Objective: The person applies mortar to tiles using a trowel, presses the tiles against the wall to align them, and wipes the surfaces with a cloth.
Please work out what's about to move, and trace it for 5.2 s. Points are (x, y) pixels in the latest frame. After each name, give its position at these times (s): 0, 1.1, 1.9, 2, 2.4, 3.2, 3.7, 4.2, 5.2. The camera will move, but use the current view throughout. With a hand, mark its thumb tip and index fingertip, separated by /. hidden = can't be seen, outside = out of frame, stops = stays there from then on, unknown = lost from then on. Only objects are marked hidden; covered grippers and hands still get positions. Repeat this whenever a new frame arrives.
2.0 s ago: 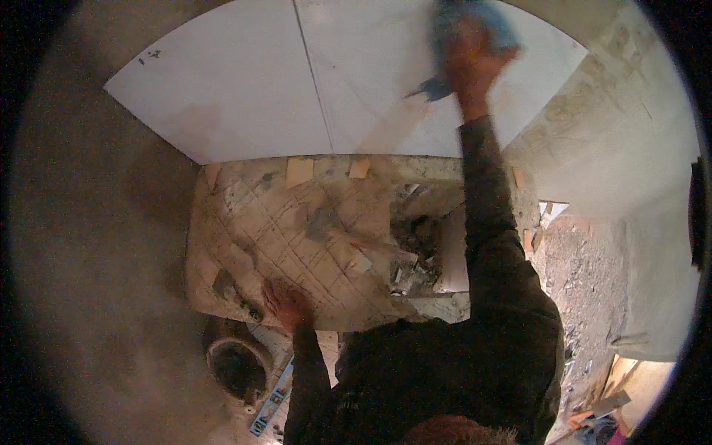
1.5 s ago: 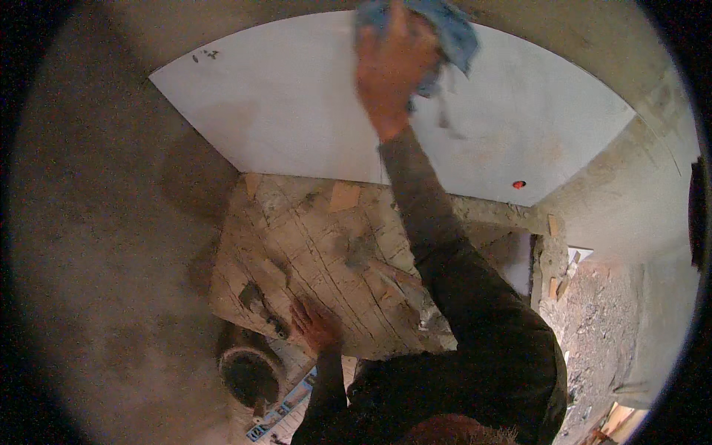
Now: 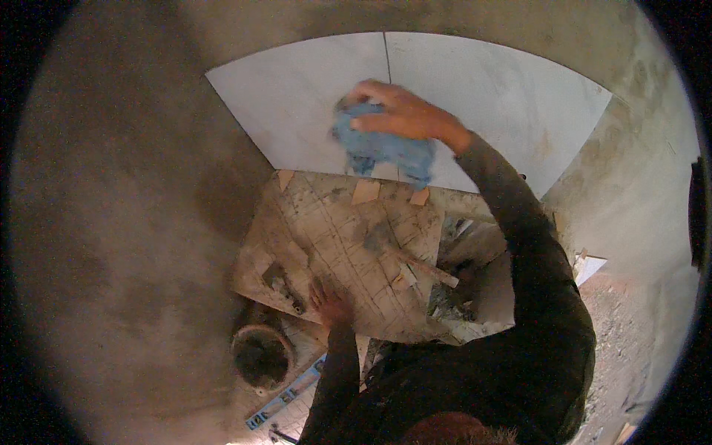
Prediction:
blue cloth: (380, 142) (317, 108) (282, 146) (319, 104) (293, 124) (298, 99) (248, 148) (313, 108) (316, 220)
left hand: (338, 292)/(322, 279) (338, 300)/(323, 285) (338, 298)/(322, 284) (338, 301)/(322, 287) (340, 300)/(323, 284) (335, 301)/(320, 288) (336, 301)/(321, 287) (340, 299)/(325, 288) (346, 308)/(328, 295)
right hand: (357, 128)/(349, 103) (310, 113)/(300, 100) (282, 123)/(266, 109) (306, 98)/(295, 85) (277, 115)/(266, 101) (283, 95)/(272, 85) (239, 136)/(221, 131) (290, 92)/(280, 80) (248, 148)/(255, 144)

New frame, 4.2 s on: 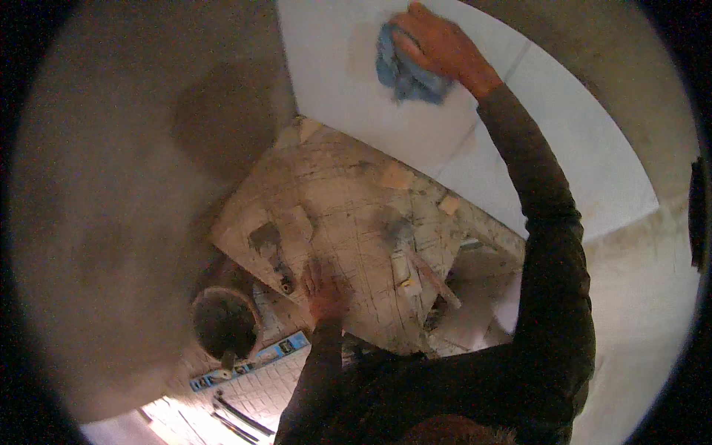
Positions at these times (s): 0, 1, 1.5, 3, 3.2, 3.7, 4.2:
blue cloth: (407, 69) (344, 188) stops
right hand: (397, 41)/(391, 22) (298, 78)/(306, 77) (354, 130)/(361, 124) (486, 22)/(487, 25) (496, 43)/(496, 29) (595, 166)/(604, 157) (565, 151)/(570, 137)

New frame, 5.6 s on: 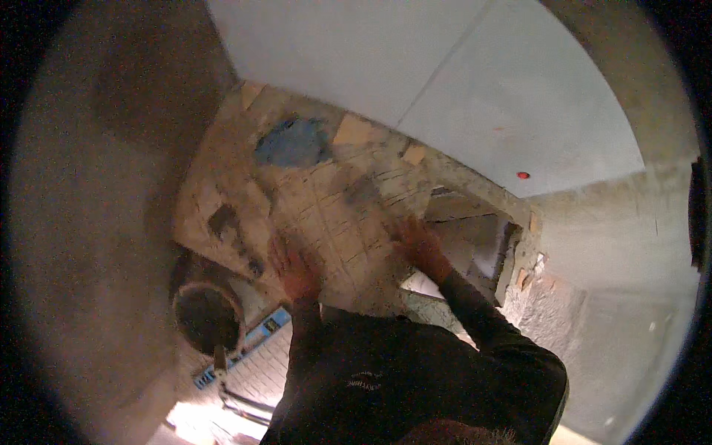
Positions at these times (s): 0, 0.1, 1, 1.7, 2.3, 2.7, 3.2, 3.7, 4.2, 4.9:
rubber mallet with wooden handle: (380, 212) (381, 213) (514, 246) (515, 213) (514, 214) (521, 211) (520, 228) (517, 222) (513, 229) (396, 223)
left hand: (306, 253)/(289, 238) (302, 249)/(287, 234) (465, 190)/(449, 153) (473, 180)/(436, 158) (475, 178)/(442, 155) (454, 170)/(438, 154) (472, 169)/(451, 161) (485, 175)/(456, 158) (477, 148)/(474, 124) (484, 15)/outside
right hand: (395, 237)/(397, 222) (390, 236)/(392, 218) (509, 272)/(517, 262) (522, 237)/(524, 228) (519, 235)/(521, 226) (524, 234)/(524, 224) (534, 238)/(534, 229) (530, 232)/(532, 228) (517, 250)/(521, 235) (404, 240)/(406, 224)

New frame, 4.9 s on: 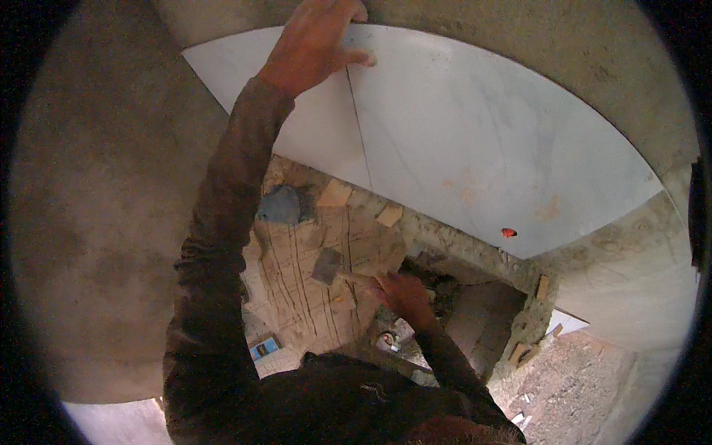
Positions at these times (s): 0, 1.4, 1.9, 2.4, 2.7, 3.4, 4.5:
rubber mallet with wooden handle: (350, 276) (310, 284) stops
right hand: (371, 294)/(379, 280) (300, 266)/(303, 260) (337, 287)/(338, 281) (333, 283)/(333, 272) (297, 217)/(303, 209) (273, 134)/(285, 129) (300, 143)/(311, 140)

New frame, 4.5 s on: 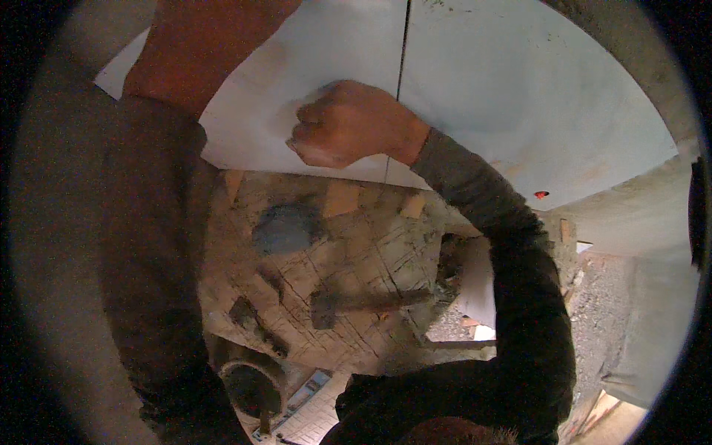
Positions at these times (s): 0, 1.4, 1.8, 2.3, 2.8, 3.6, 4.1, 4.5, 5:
large white tile: (284, 78) (284, 78) (284, 78) (284, 78) (284, 78) (284, 78) (255, 103) (245, 138) (257, 272)
left hand: outside outside outside outside outside (454, 6)/outside (449, 15)/outside (315, 87)/(190, 54) (242, 333)/(227, 304)
right hand: (307, 145)/(324, 137) (311, 192)/(304, 179) (434, 206)/(435, 193) (469, 258)/(466, 242) (484, 248)/(493, 250) (490, 185)/(500, 197) (451, 95)/(464, 68) (386, 144)/(410, 140) (372, 329)/(362, 318)

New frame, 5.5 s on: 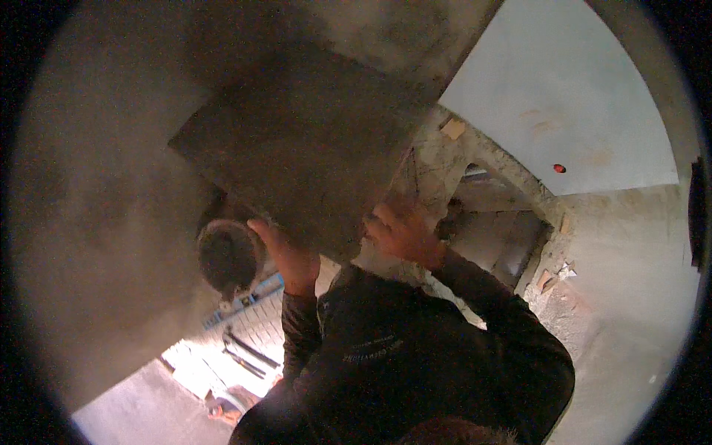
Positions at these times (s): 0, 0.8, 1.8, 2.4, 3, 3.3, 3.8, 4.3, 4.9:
large white tile: (311, 145) (323, 157) (318, 145) stops
mortar bucket: (230, 254) (230, 254) (230, 254) (231, 253) (240, 253) (234, 251) (251, 253) (252, 253) (227, 258)
trowel with wooden handle: (228, 296) (228, 296) (228, 296) (238, 289) (242, 254) (248, 234) (254, 245) (266, 269) hidden
left hand: (271, 226)/(276, 190) (277, 231)/(294, 210) (299, 300)/(301, 289) (233, 288)/(230, 280) (237, 281)/(231, 268) (233, 279)/(229, 267) (247, 281)/(239, 270) (248, 285)/(243, 274) (237, 293)/(228, 285)
right hand: (373, 232)/(369, 220) (410, 206)/(410, 198) (403, 252)/(401, 246) (236, 269)/(242, 281) (266, 264)/(274, 262) (252, 224)/(256, 221) (273, 238)/(275, 232) (275, 280)/(277, 277) (355, 244)/(351, 218)

